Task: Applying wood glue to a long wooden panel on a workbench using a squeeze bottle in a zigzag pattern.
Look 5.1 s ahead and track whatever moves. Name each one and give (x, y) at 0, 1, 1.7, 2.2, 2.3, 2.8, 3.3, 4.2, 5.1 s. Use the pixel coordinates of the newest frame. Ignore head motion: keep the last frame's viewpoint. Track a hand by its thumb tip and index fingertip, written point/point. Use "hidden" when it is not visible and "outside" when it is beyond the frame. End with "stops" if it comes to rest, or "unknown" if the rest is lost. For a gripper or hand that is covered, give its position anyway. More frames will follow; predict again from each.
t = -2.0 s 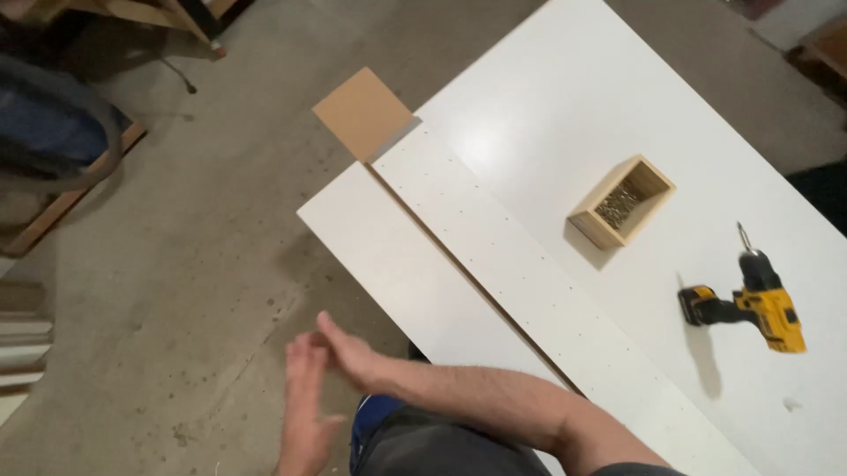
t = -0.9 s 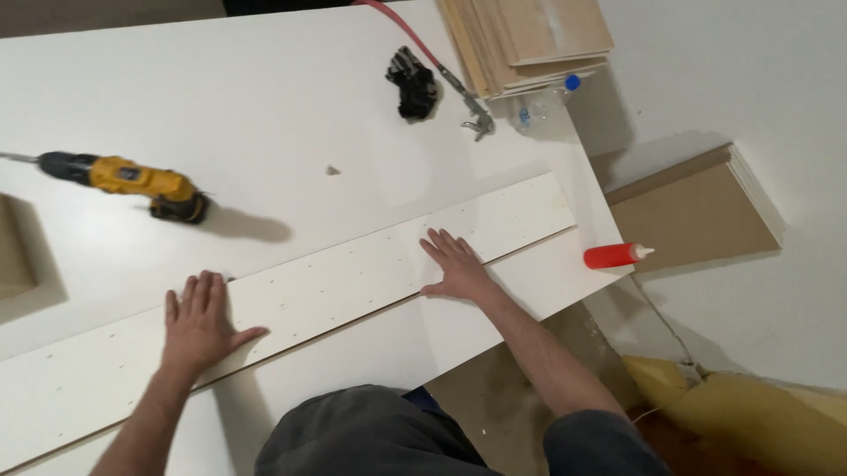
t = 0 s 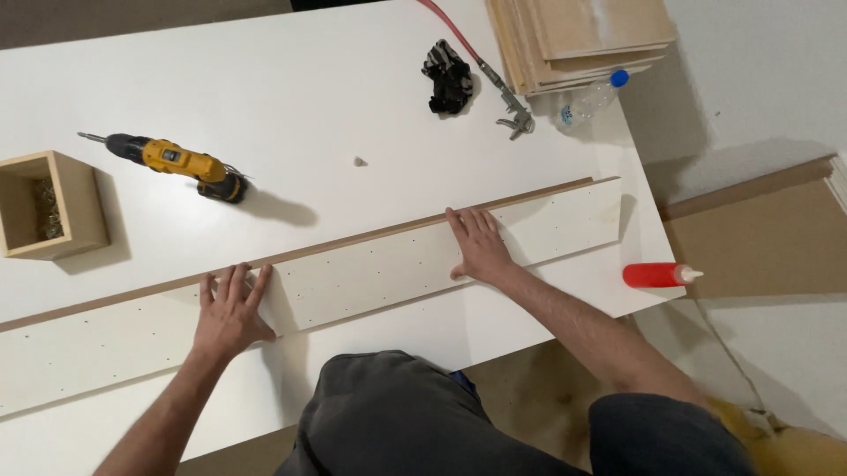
long panel with grey and white faces: (318, 288) (284, 382) (301, 394) (283, 392) (276, 394) (271, 400) (268, 395) (331, 393) (433, 357)
left hand: (274, 338)/(268, 266) (263, 404)/(290, 368) (260, 421)/(285, 393) (264, 430)/(286, 399) (268, 431)/(289, 400) (271, 433)/(291, 403) (276, 441)/(276, 407) (298, 450)/(275, 395) (396, 370)/(328, 365)
right hand: (454, 277)/(448, 213) (484, 339)/(473, 320) (479, 363)/(453, 334) (476, 371)/(452, 334) (475, 372)/(452, 335) (473, 369)/(451, 337) (459, 377)/(446, 332) (457, 384)/(454, 349) (582, 292)/(609, 260)

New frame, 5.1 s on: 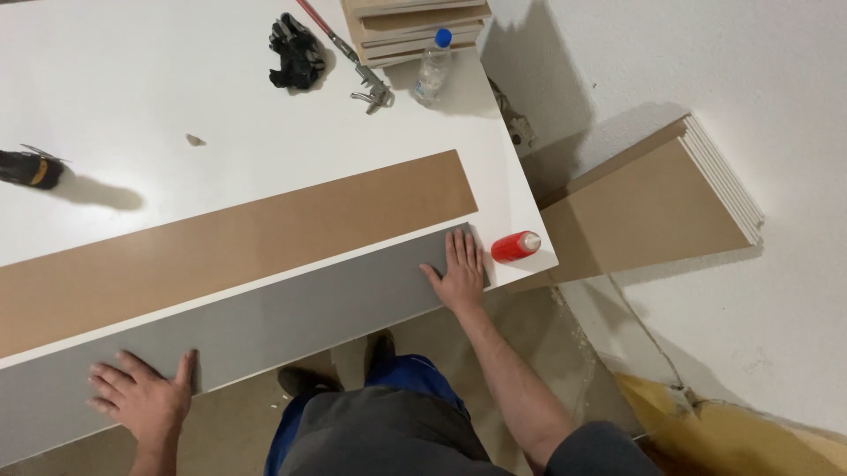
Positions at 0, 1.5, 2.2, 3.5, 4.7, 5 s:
long panel with grey and white faces: (225, 337) (236, 321) (217, 324) (263, 326) stops
red glue squeeze bottle: (513, 246) (495, 290) (426, 343) (494, 223) (486, 216) (486, 210)
left hand: (191, 355)/(113, 354) (179, 366)/(108, 361) (169, 386)/(107, 360) (177, 348)/(119, 349) stops
right hand: (422, 266)/(450, 231) (511, 274)/(499, 272) (407, 345)/(421, 339) (485, 208)/(503, 207) (471, 202)/(495, 197) (473, 195)/(495, 191)

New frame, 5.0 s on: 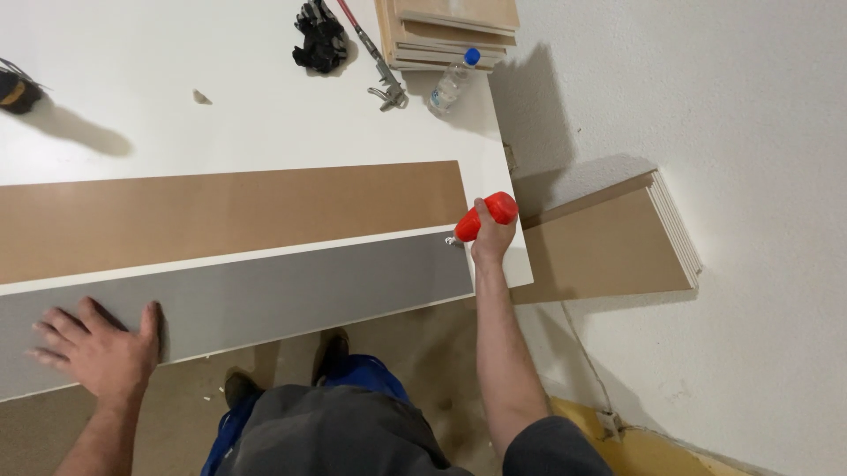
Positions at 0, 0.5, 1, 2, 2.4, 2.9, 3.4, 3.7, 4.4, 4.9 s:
red glue squeeze bottle: (484, 218) (488, 224) (488, 246) (452, 219) (474, 224) (437, 233) (443, 229) (463, 234) (477, 245) (440, 242)
right hand: (478, 202)/(497, 202) (483, 211)/(500, 210) (490, 231)/(504, 233) (492, 203)/(459, 219) (486, 206)/(492, 206) (428, 220)/(449, 217) (433, 214)/(457, 212) (457, 218)/(479, 220) (468, 230)/(492, 230) (426, 228)/(453, 226)

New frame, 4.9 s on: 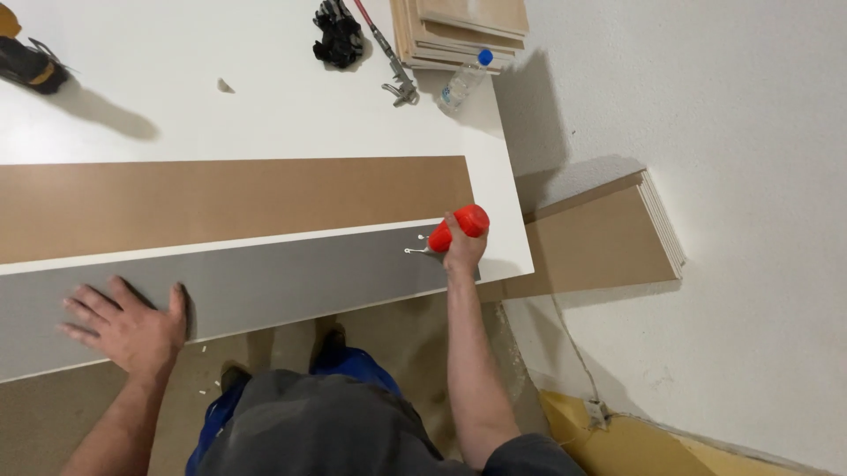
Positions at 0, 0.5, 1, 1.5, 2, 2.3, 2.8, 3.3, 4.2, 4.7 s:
red glue squeeze bottle: (458, 229) (502, 246) (431, 220) (389, 218) (411, 220) (430, 221) (441, 247) (483, 260) (395, 234) (367, 231)
left hand: (177, 288)/(110, 278) (178, 287)/(112, 278) (185, 295)/(115, 278) (381, 254)/(378, 207) (400, 232)/(395, 219) (415, 235)/(414, 219) (425, 259)/(425, 242) (469, 270)/(468, 255) (381, 257)/(382, 234) (355, 242)/(357, 225)
right hand: (446, 214)/(469, 214) (499, 229)/(517, 233) (425, 211)/(437, 210) (366, 226)/(386, 206) (400, 225)/(413, 208) (419, 225)/(435, 211) (433, 247)/(443, 242) (476, 263)/(484, 254) (383, 247)/(395, 223) (357, 239)/(373, 216)

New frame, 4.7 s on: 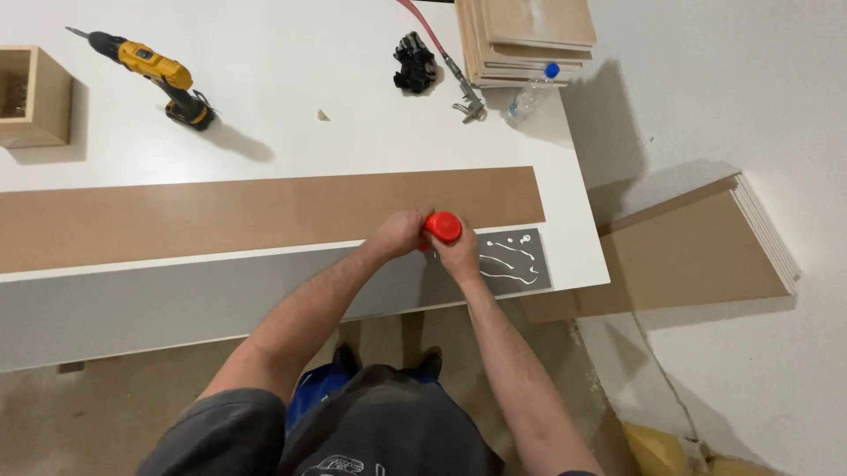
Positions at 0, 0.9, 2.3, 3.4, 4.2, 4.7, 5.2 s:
red glue squeeze bottle: (441, 229) (509, 264) (411, 238) (494, 274) (350, 238) (380, 254) (423, 274)
left hand: (430, 239)/(431, 224) (494, 274)/(499, 255) (399, 245)/(404, 230) (482, 285)/(486, 268) (339, 253)/(342, 239) (367, 262)/(373, 245) (410, 283)/(411, 267)
right hand: (431, 235)/(446, 214) (511, 272)/(517, 260) (398, 242)/(413, 225) (486, 279)/(500, 265) (335, 246)/(352, 226) (368, 259)/(388, 243) (413, 280)/(429, 266)

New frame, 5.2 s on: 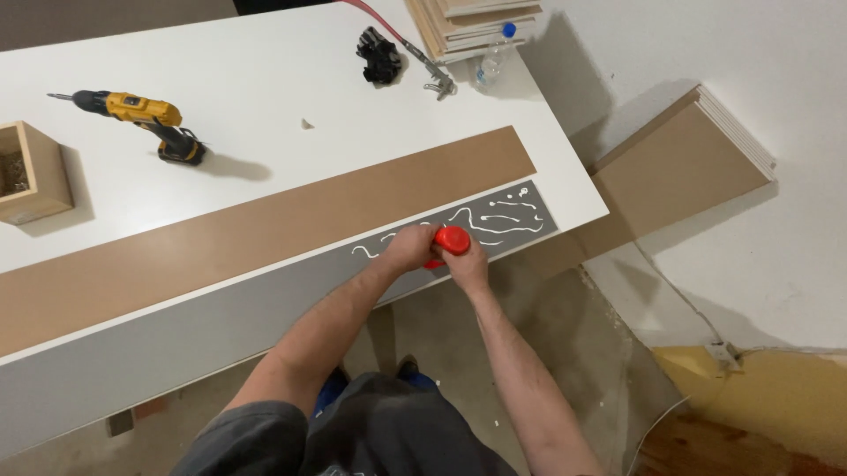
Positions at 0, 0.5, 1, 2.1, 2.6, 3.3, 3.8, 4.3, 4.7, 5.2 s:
red glue squeeze bottle: (449, 243) (446, 226) (330, 233) (403, 253) (391, 243) (284, 246) (329, 261) (379, 269) (303, 252) (246, 260)
left hand: (438, 255)/(435, 240) (438, 243)/(436, 225) (320, 253)/(323, 237) (393, 265)/(391, 250) (380, 258)/(381, 241) (282, 259)/(279, 247) (322, 271)/(323, 259) (370, 282)/(372, 265) (297, 267)/(300, 250) (248, 271)/(246, 257)
right hand: (441, 250)/(452, 234) (435, 235)/(449, 213) (314, 246)/(330, 222) (392, 258)/(405, 239) (377, 254)/(392, 232) (264, 255)/(279, 234) (311, 269)/(329, 252) (363, 278)/(382, 257) (287, 268)/(304, 239) (227, 272)/(244, 251)

